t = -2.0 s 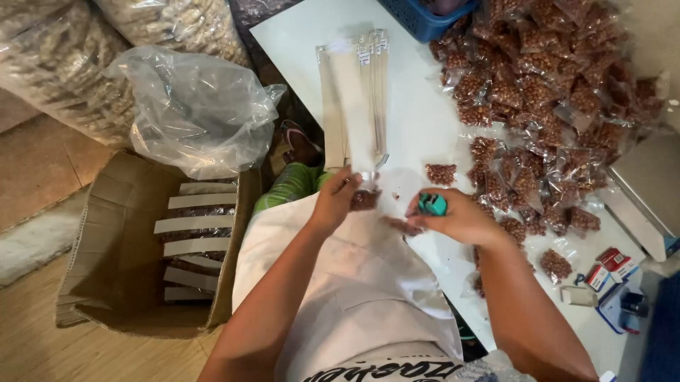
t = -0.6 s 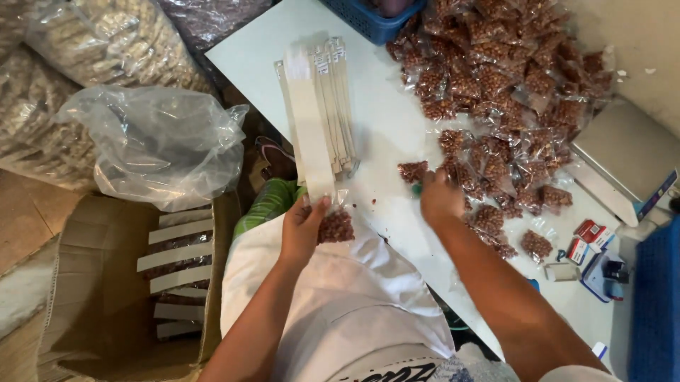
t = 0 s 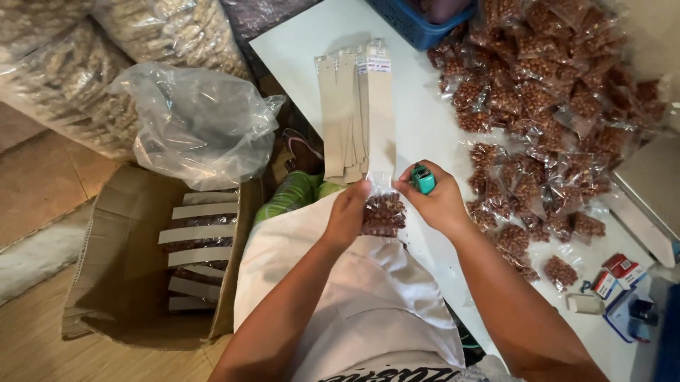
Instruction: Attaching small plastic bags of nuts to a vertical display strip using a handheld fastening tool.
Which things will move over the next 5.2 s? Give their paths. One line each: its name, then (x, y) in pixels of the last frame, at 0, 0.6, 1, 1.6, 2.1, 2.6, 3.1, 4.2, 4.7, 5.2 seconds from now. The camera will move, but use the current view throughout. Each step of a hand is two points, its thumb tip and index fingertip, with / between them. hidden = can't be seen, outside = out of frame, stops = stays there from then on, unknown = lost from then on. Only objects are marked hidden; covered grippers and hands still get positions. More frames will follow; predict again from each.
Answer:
teal stapler: (423, 179) (406, 168) (431, 152) (423, 193) (407, 187) (397, 167) (464, 152) (418, 175) (415, 176) (515, 183)
labeled cardboard display strip: (380, 138) (411, 95) (372, 135) (361, 156) (362, 148) (379, 132) (379, 184) (380, 154) (409, 154) (362, 183)
small bag of nuts: (384, 208) (388, 202) (381, 234) (367, 224) hidden hidden hidden hidden hidden hidden
small bag of nuts: hidden hidden hidden (397, 204) (366, 210) (377, 212) (386, 232) hidden hidden hidden
small bag of nuts: hidden hidden hidden hidden hidden hidden hidden (375, 214) (391, 220) (374, 224)
left hand: (372, 184)/(384, 189) (380, 193)/(382, 165) (368, 210)/(370, 207) (364, 192)/(363, 189) (348, 182)/(359, 198) (364, 198)/(365, 176) (376, 205)/(373, 198) (366, 191)/(369, 180) (385, 205)/(391, 178) (380, 197)/(360, 192)
right hand: (397, 187)/(402, 180) (427, 123)/(415, 146) (412, 167)/(434, 157) (400, 194)/(401, 188) (386, 188)/(387, 185) (400, 134)/(393, 149) (449, 156)/(456, 164) (395, 166)/(397, 165) (432, 135)/(422, 166) (493, 192)/(506, 188)

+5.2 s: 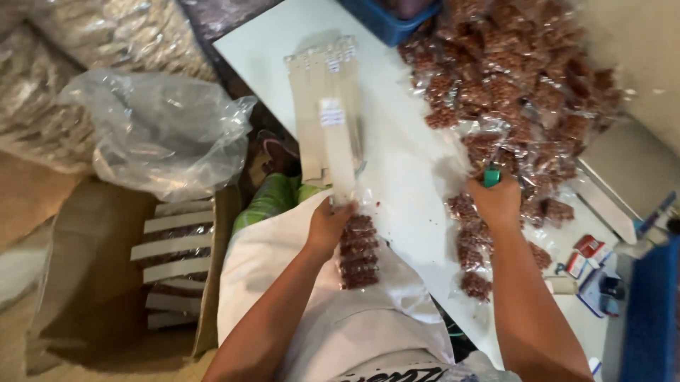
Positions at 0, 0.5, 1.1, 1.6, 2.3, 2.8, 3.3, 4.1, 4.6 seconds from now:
teal stapler: (492, 176) (397, 181) (377, 175) (507, 134) (407, 173) (400, 166) (382, 159) (452, 143) (390, 170)
labeled cardboard display strip: (343, 186) (359, 174) (370, 171) (342, 184) (366, 176) (363, 171) (369, 171) (345, 185) (353, 179)
small bag of nuts: hidden hidden hidden hidden (368, 205) (364, 198) (358, 199) (351, 201) hidden
small bag of nuts: hidden hidden hidden hidden hidden hidden hidden (422, 153) (360, 186)
left hand: (362, 200)/(342, 194) (353, 198)/(357, 190) (361, 210)/(355, 177) (341, 191)/(342, 190) (354, 174)/(361, 170) (354, 175)/(354, 163) (365, 183)/(368, 159) (342, 178)/(334, 170) (343, 166)/(346, 162)
right hand: (472, 186)/(483, 181) (378, 191)/(378, 184) (394, 132)/(378, 141) (484, 139)/(504, 139) (389, 185)/(387, 178) (378, 160)/(382, 165) (401, 122)/(390, 144) (435, 147)/(441, 150) (362, 173)/(371, 170)

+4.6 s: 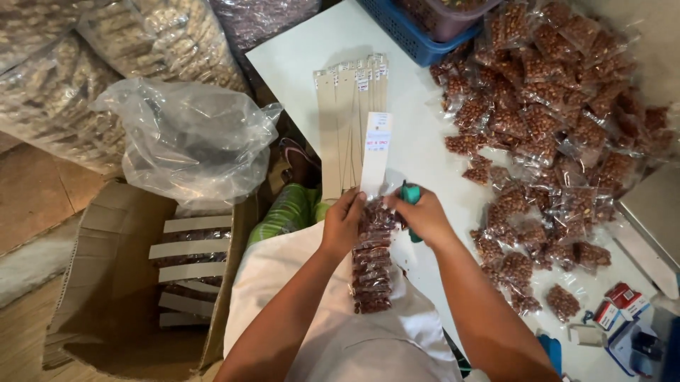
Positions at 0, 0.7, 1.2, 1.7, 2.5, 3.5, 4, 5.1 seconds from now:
teal stapler: (411, 202) (422, 183) (517, 192) (495, 191) (426, 179) (498, 169) (420, 168) (481, 184)
labeled cardboard display strip: (372, 208) (378, 211) (354, 208) (361, 208) (378, 209) (360, 212) (380, 211) (381, 219)
small bag of nuts: hidden hidden hidden hidden hidden hidden (385, 195) (361, 257)
left hand: (363, 195)/(366, 189) (376, 207)/(378, 198) (358, 192)/(349, 200) (358, 191)/(358, 192) (368, 189)/(374, 177) (360, 186)/(352, 181) (376, 167)/(378, 165) (342, 224)/(341, 225)
right hand: (383, 202)/(392, 199) (428, 147)/(413, 164) (498, 201)/(518, 208) (489, 195)/(503, 183) (412, 167)/(410, 169) (487, 182)/(497, 175) (395, 171)/(399, 164) (481, 169)/(470, 156)

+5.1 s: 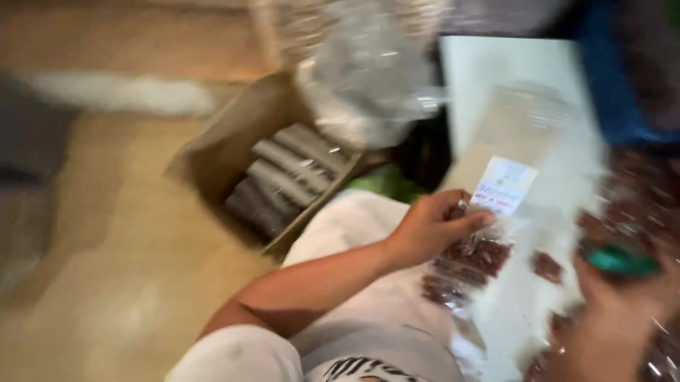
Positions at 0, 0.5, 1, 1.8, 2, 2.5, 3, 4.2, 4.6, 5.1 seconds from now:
teal stapler: (618, 261) (595, 296) (577, 323) (555, 248) (565, 269) (537, 270) (556, 272) (542, 252) (560, 268) (542, 228)
labeled cardboard display strip: (478, 239) (264, 207) stops
labeled cardboard display strip: hidden hidden hidden (454, 144) (457, 153) (547, 177) (560, 179) (472, 172) (494, 165) (536, 149)
small bag of nuts: (547, 266) (547, 266) (547, 266) (530, 259) (526, 259) (476, 263) (489, 274) (437, 241) (448, 239) hidden
small bag of nuts: hidden hidden hidden hidden hidden hidden hidden (572, 231) (503, 261) (490, 239)
left hand: (484, 215)/(475, 216) (264, 190)/(265, 193) (390, 196)/(391, 175) (425, 171)/(429, 190) (440, 203)/(442, 197) (477, 241)/(479, 238) (500, 248)/(502, 243) (452, 219)/(448, 214) (466, 217)/(468, 216) (489, 221)/(493, 215)

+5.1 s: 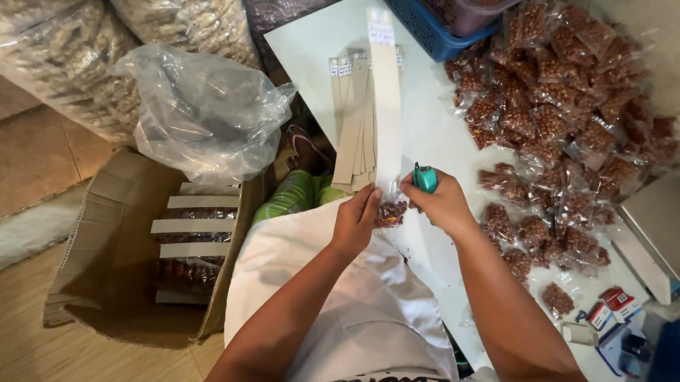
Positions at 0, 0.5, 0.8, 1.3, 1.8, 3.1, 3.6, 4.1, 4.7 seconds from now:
teal stapler: (425, 179) (410, 174) (447, 178) (462, 206) (457, 223) (508, 219) (445, 226) (433, 206) (432, 200)
labeled cardboard display strip: (387, 111) (429, 94) (405, 125) (366, 153) (365, 167) (392, 198) (393, 174) (398, 157) (452, 162)
small bag of nuts: (391, 209) (385, 228) (382, 238) (375, 232) (370, 232) hidden hidden hidden hidden
small bag of nuts: (492, 179) (492, 179) (492, 179) (492, 179) (410, 238) (409, 258) hidden hidden hidden
small bag of nuts: hidden hidden hidden hidden hidden hidden (395, 244) (395, 230) hidden
left hand: (382, 194)/(386, 185) (383, 202)/(387, 175) (371, 210)/(374, 208) (367, 204)/(366, 197) (367, 207)/(371, 205) (387, 229)/(387, 225) (384, 217)/(385, 208) (386, 213)/(390, 207) (406, 228)/(411, 201)
right hand: (408, 188)/(411, 186) (433, 141)/(415, 150) (433, 191)/(458, 178) (452, 212)/(459, 200) (433, 230)/(436, 219) (485, 216)/(509, 224) (423, 236)/(425, 227) (409, 209)/(415, 205) (452, 167)/(433, 183)

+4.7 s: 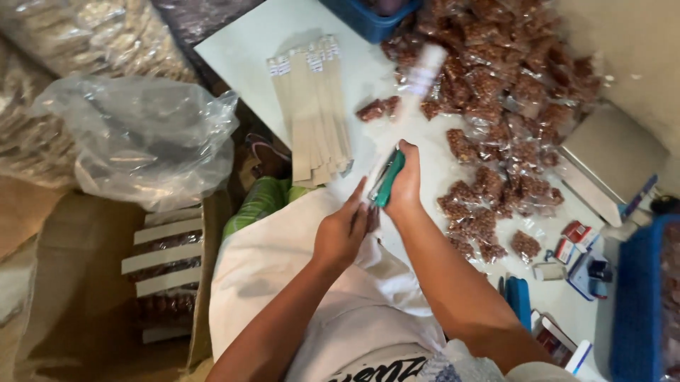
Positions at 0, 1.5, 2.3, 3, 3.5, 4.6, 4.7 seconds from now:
teal stapler: (388, 178) (373, 177) (398, 182) (362, 172) (389, 119) (381, 166) (380, 166)
labeled cardboard display strip: (394, 138) (377, 154) (336, 177) (346, 167) (315, 186) (341, 169) (339, 169)
small bag of nuts: hidden hidden (366, 212) (352, 211) (329, 201) hidden hidden
small bag of nuts: (372, 110) (372, 110) (372, 110) (372, 110) (372, 110) (343, 197) (345, 197)
small bag of nuts: hidden hidden (393, 109) (393, 109) (393, 106) (420, 176) (420, 176)
left hand: (364, 210)/(365, 183) (359, 208)/(357, 178) (338, 199)/(332, 188) (339, 198)/(336, 169) (319, 186)/(313, 187) (330, 174)/(338, 169) (334, 176)/(340, 169)
right hand: (399, 143)/(385, 162) (392, 136)/(371, 155) (380, 190)/(380, 184) (363, 140)/(359, 150) (384, 130)/(387, 126) (357, 175)/(363, 173) (356, 173)/(364, 172)

